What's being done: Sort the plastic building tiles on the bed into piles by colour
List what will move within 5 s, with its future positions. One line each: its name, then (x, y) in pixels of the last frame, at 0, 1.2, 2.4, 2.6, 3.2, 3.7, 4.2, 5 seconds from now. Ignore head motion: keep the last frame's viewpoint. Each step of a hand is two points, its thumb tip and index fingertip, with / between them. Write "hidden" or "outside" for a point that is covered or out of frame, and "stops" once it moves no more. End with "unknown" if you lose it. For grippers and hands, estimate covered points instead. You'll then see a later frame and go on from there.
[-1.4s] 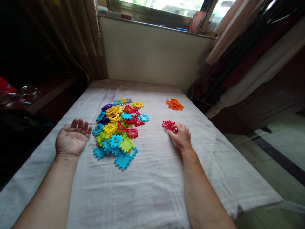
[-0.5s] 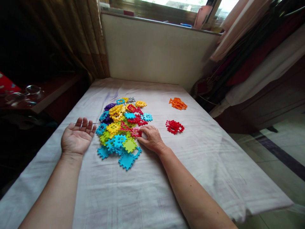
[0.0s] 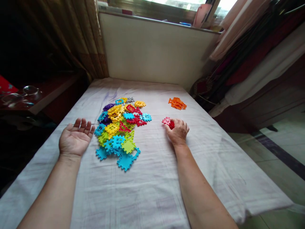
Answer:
red lattice tile: (141, 122) (145, 126) (174, 126) (174, 126) (174, 126) hidden hidden hidden
solid red square tile: (134, 120) (134, 120) (134, 120) (132, 120) (134, 121) (171, 120) (168, 121) (168, 121)
right hand: (166, 124)/(170, 121) (143, 128)/(142, 124) (129, 123)/(126, 116) (130, 125)/(129, 116) (140, 118)/(139, 117) (178, 116)/(177, 116) (141, 122)/(140, 120) (139, 122)/(135, 121)

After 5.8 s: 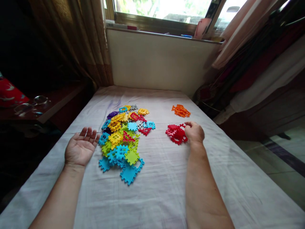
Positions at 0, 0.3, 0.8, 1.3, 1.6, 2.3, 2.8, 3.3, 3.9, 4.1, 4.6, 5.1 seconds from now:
red toothed tile: (145, 131) (145, 131) (144, 132) (145, 132) (145, 132) (181, 126) (179, 131) (179, 131) hidden hidden hidden hidden
red toothed tile: (142, 119) (142, 119) (142, 119) (142, 119) (142, 119) (142, 119) (142, 119) (142, 117) (172, 126) hidden hidden hidden
red square lattice tile: (134, 116) (134, 116) (134, 116) (134, 116) (134, 116) (134, 116) (134, 116) (134, 116) (134, 116) (134, 116) (135, 116) (165, 124)
right hand: (188, 127)/(184, 124) (169, 123)/(167, 120) (145, 135)/(147, 133) (147, 135)/(149, 132) (147, 136)/(149, 132) (177, 128)/(182, 129) (152, 122)/(153, 120) (145, 119)/(145, 117) (172, 126)/(172, 125) (157, 121)/(157, 119) (136, 119)/(138, 119) (168, 122)/(166, 120)

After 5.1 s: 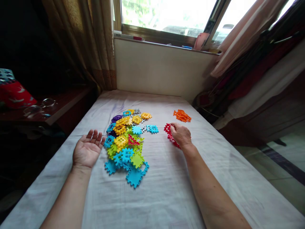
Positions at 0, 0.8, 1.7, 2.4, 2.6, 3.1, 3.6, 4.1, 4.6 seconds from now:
red square lattice tile: (169, 128) (172, 134) hidden hidden hidden hidden hidden hidden hidden
pile of red tiles: (174, 140) (174, 140) (175, 134) (196, 131) (198, 133) stops
solid blue square tile: (134, 177) (134, 177) (134, 177) (134, 177) (134, 177) (133, 177) (149, 142) (151, 147) (151, 147)
solid lime green square tile: (137, 160) (137, 160) (137, 160) (137, 160) (137, 160) (136, 160) (151, 133) (155, 135) (155, 135)
blue lattice tile: (127, 155) (127, 155) (127, 155) (127, 155) (127, 155) (124, 157) (144, 128) stops
left hand: (86, 136)/(90, 132) (86, 135)/(90, 132) (87, 136)/(90, 132) (87, 135)/(92, 132) (87, 135)/(91, 132) (88, 136)/(92, 133) (89, 135)/(94, 132) (93, 135)/(96, 133) (95, 135)/(97, 133)
right hand: (172, 127)/(169, 125) (133, 145)/(134, 139) (168, 139)/(170, 130) (186, 129)/(187, 125) (184, 129)/(187, 123) (132, 191)/(125, 164) (146, 135)/(147, 127) (128, 154)/(127, 147) (155, 145)/(152, 142)

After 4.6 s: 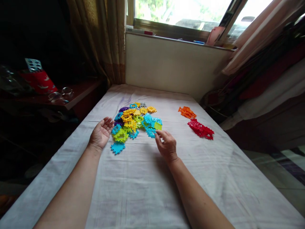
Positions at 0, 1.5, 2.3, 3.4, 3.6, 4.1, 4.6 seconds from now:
blue four-pane window tile: (116, 130) (112, 129) (111, 129) (111, 125) (127, 130) (144, 140) (172, 133)
blue square frame tile: hidden (153, 136) (170, 134) (170, 136) (173, 134) (173, 134) hidden
left hand: (104, 121)/(106, 119) (114, 127)/(115, 123) (113, 127)/(114, 123) (115, 125)/(112, 120) (130, 130)/(127, 125) (141, 137)/(140, 131) (120, 134)/(120, 130)
right hand: (157, 134)/(154, 132) (151, 141)/(150, 140) (166, 137)/(165, 134) (168, 135)/(165, 132) (159, 137)/(156, 133) (149, 140)/(147, 136) (178, 133)/(178, 130)

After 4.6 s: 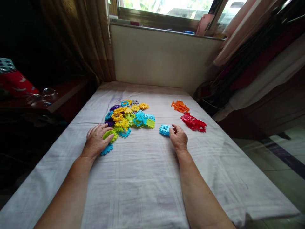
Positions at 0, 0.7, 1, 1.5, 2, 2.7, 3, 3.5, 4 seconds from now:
solid blue square tile: (107, 149) (107, 146) (106, 144) (134, 137) (137, 138) (170, 124) (170, 124) (170, 124) hidden
blue toothed cut-out tile: (125, 133) (125, 133) (125, 133) (125, 133) (125, 133) (125, 133) (126, 133) (138, 135) (169, 123)
solid lime green tile: (110, 135) (101, 132) stops
left hand: (111, 134)/(112, 130) (110, 148)/(105, 143) (110, 147)/(106, 142) (135, 142)/(133, 135) (137, 143)/(136, 132) (120, 136)/(120, 131) (125, 138)/(125, 135) (135, 141)/(137, 139) (133, 140)/(135, 135)
right hand: (171, 128)/(171, 125) (168, 128)/(165, 126) (167, 128)/(165, 126) (164, 129)/(165, 124) (141, 137)/(140, 131) (177, 124)/(177, 122) (167, 127)/(164, 124) (141, 138)/(140, 134) (172, 125)/(172, 121)

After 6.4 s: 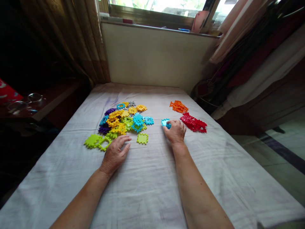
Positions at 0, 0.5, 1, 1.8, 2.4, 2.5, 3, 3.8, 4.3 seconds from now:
solid lime green square tile: (142, 139) (142, 139) (142, 139) (142, 139) (142, 139) (142, 139) (142, 139) (130, 137) (130, 138)
blue lattice tile: (138, 120) (138, 120) (139, 122) (162, 124) hidden hidden hidden hidden hidden
blue toothed frame tile: (137, 127) (137, 127) (137, 127) (137, 127) (154, 123) (160, 123) (162, 126) hidden hidden
blue four-pane window tile: (149, 121) (149, 121) (149, 121) (149, 121) (149, 121) (149, 121) (149, 121) (148, 120) (156, 119)
right hand: (166, 126)/(166, 124) (144, 129)/(145, 124) (138, 126)/(140, 121) (154, 124)/(156, 120) (151, 127)/(153, 120) (157, 126)/(158, 120) (162, 127)/(160, 122) (147, 124)/(148, 117) (154, 122)/(157, 116)

